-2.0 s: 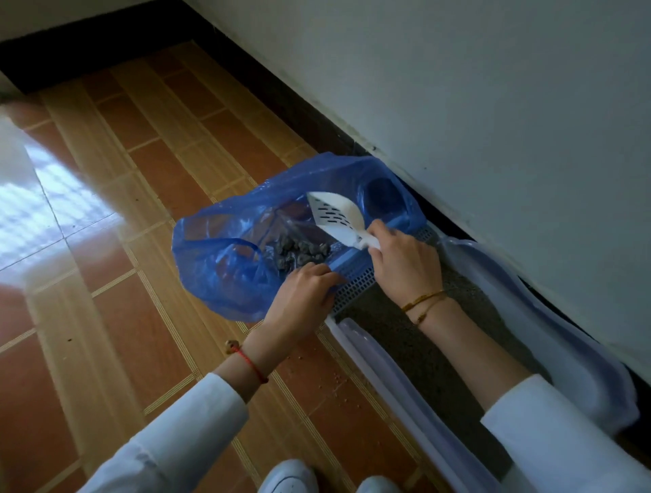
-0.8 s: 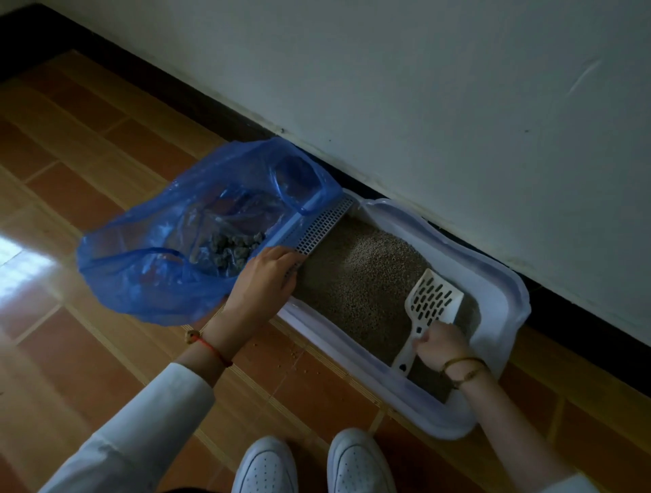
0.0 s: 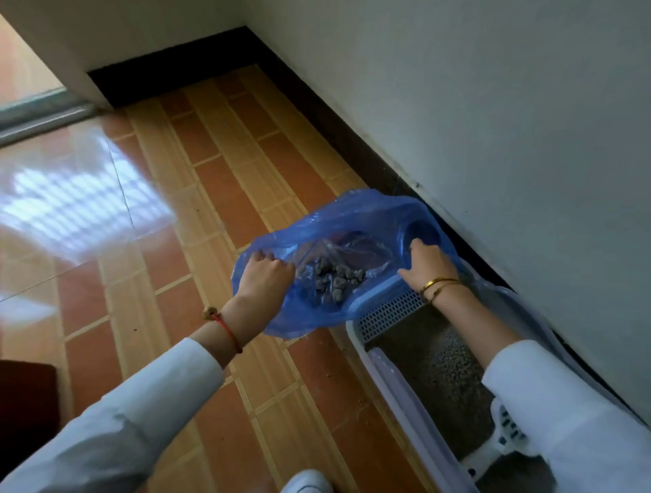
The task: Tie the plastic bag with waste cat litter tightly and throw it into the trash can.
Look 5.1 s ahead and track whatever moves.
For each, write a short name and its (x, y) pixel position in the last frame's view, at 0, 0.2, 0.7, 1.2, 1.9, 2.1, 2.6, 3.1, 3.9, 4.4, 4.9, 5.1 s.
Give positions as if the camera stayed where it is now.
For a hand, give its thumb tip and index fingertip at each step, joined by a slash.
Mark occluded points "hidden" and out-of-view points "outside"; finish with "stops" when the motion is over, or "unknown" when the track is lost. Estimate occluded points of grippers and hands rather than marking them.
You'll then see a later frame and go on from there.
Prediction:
blue plastic bag: (336, 259) (340, 257) (321, 198) (300, 250) (293, 271) (289, 270) (295, 273) (290, 275) (288, 286) (288, 285) (305, 277) (308, 286)
left hand: (275, 276)/(286, 267) (295, 258)/(291, 261) (249, 114)/(269, 123) (320, 121)/(325, 115) (305, 146)/(319, 171) (275, 142)/(297, 185) (286, 184)/(280, 202) (277, 161)/(290, 203) (280, 190)/(287, 222) (272, 179)/(284, 211) (214, 229)/(223, 237) (215, 258)/(221, 263)
right hand: (401, 267)/(414, 252) (406, 253)/(411, 253) (367, 86)/(383, 100) (327, 133)/(299, 79) (308, 160)/(306, 148) (304, 152)/(308, 153) (303, 175)/(300, 152) (283, 170)/(303, 205) (298, 192)/(291, 191) (294, 199)/(293, 212) (389, 230)/(392, 242) (403, 252)/(403, 262)

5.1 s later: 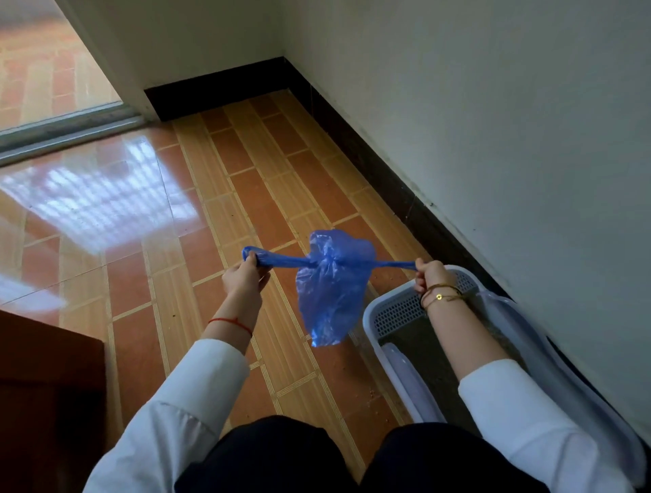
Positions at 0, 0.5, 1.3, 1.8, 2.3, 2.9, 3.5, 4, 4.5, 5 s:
blue plastic bag: (334, 285) (340, 279) (322, 281) (319, 251) (305, 157) hidden hidden hidden hidden hidden
left hand: (256, 256)/(259, 261) (306, 202)/(324, 204) (315, 216)/(319, 220) (306, 203)/(298, 213) outside unknown
right hand: (417, 261)/(417, 269) (389, 209)/(381, 212) (319, 234)/(324, 220) (332, 206)/(333, 198) (326, 12)/outside unknown

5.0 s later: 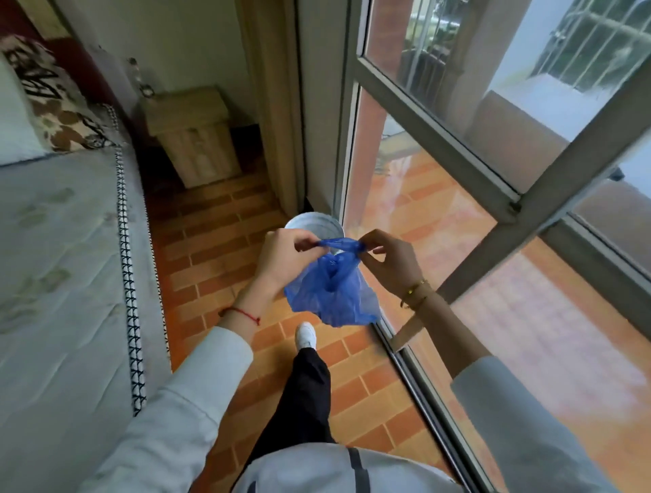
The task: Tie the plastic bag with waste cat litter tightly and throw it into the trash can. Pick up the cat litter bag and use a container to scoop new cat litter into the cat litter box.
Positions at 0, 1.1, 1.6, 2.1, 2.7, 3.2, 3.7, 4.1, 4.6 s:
blue plastic bag: (333, 287) (309, 223) (311, 240) (311, 240) (311, 240) (311, 240) (311, 240) hidden hidden
left hand: (326, 248)/(322, 244) (298, 202)/(297, 201) (296, 212)/(297, 208) (287, 154)/(285, 143) (291, 120)/(297, 109) (322, 159)/(341, 151) (350, 336)/(384, 345) outside unknown
right hand: (362, 253)/(360, 246) (314, 202)/(316, 202) (319, 209)/(320, 204) (326, 152)/(327, 144) (337, 132)/(348, 124) (347, 216)/(372, 213) (296, 475)/outside outside unknown

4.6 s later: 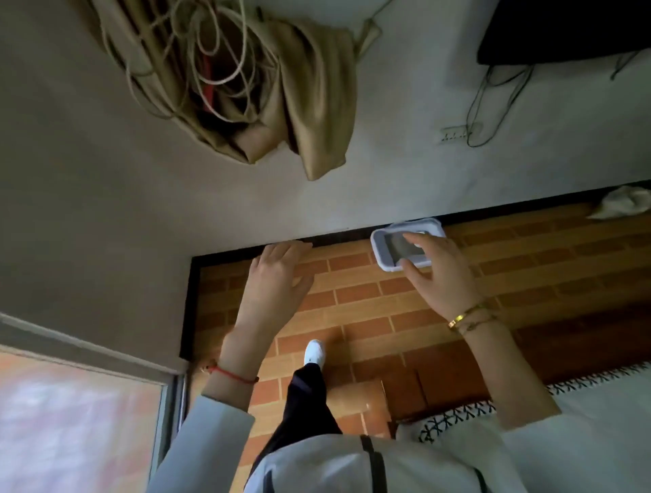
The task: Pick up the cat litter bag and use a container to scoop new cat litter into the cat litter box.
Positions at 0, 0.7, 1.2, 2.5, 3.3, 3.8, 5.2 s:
pale yellow cat litter bag: (623, 202) (623, 202) (623, 202) (623, 202) (623, 202) (623, 202) outside
printed paper cup: hidden hidden hidden (625, 208) (625, 208) (625, 208) (650, 189)
left hand: (309, 271)/(307, 246) (396, 152)/(405, 143) (512, 135)/(521, 127) outside outside outside (645, 178)/(644, 183)
right hand: (403, 260)/(406, 238) (463, 178)/(476, 165) (575, 163)/(591, 154) outside outside outside outside

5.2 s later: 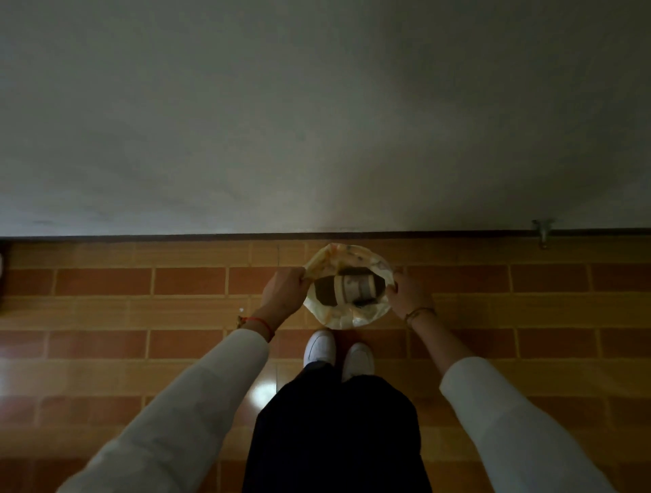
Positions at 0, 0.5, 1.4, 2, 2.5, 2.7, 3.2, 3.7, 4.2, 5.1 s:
pale yellow cat litter bag: (348, 287) (284, 353) hidden hidden hidden hidden outside outside outside outside
printed paper cup: (355, 289) (297, 362) hidden hidden hidden hidden outside outside outside outside
left hand: (306, 276)/(303, 287) (103, 387)/(95, 448) unknown
right hand: (387, 283)/(389, 282) (400, 351)/(434, 399) unknown

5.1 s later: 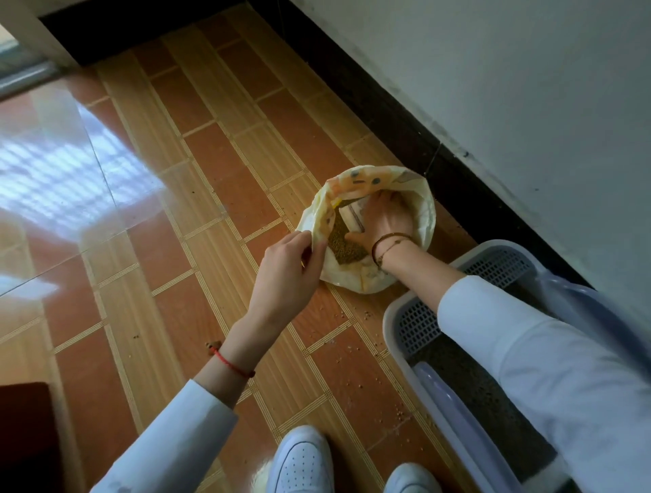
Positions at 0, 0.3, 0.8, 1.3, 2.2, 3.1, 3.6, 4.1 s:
pale yellow cat litter bag: (364, 229) (361, 225) (365, 232) (404, 263) (414, 271) (389, 260) (396, 258) (396, 245)
printed paper cup: (356, 215) (342, 220) (350, 241) (395, 267) (577, 328) (389, 253) (373, 256) (382, 240)
left hand: (322, 237)/(311, 262) (323, 234)/(314, 258) (323, 238)/(314, 263) (368, 268)/(363, 289) (377, 276)/(370, 287) (354, 269)/(351, 287) (359, 270)/(352, 293) (356, 265)/(349, 285)
right hand: (346, 235)/(379, 190) (336, 230)/(356, 193) (337, 253)/(346, 232) (401, 271)/(416, 232) (537, 356)/(620, 298) (383, 290)/(399, 218) (379, 261)/(384, 219) (392, 239)/(388, 207)

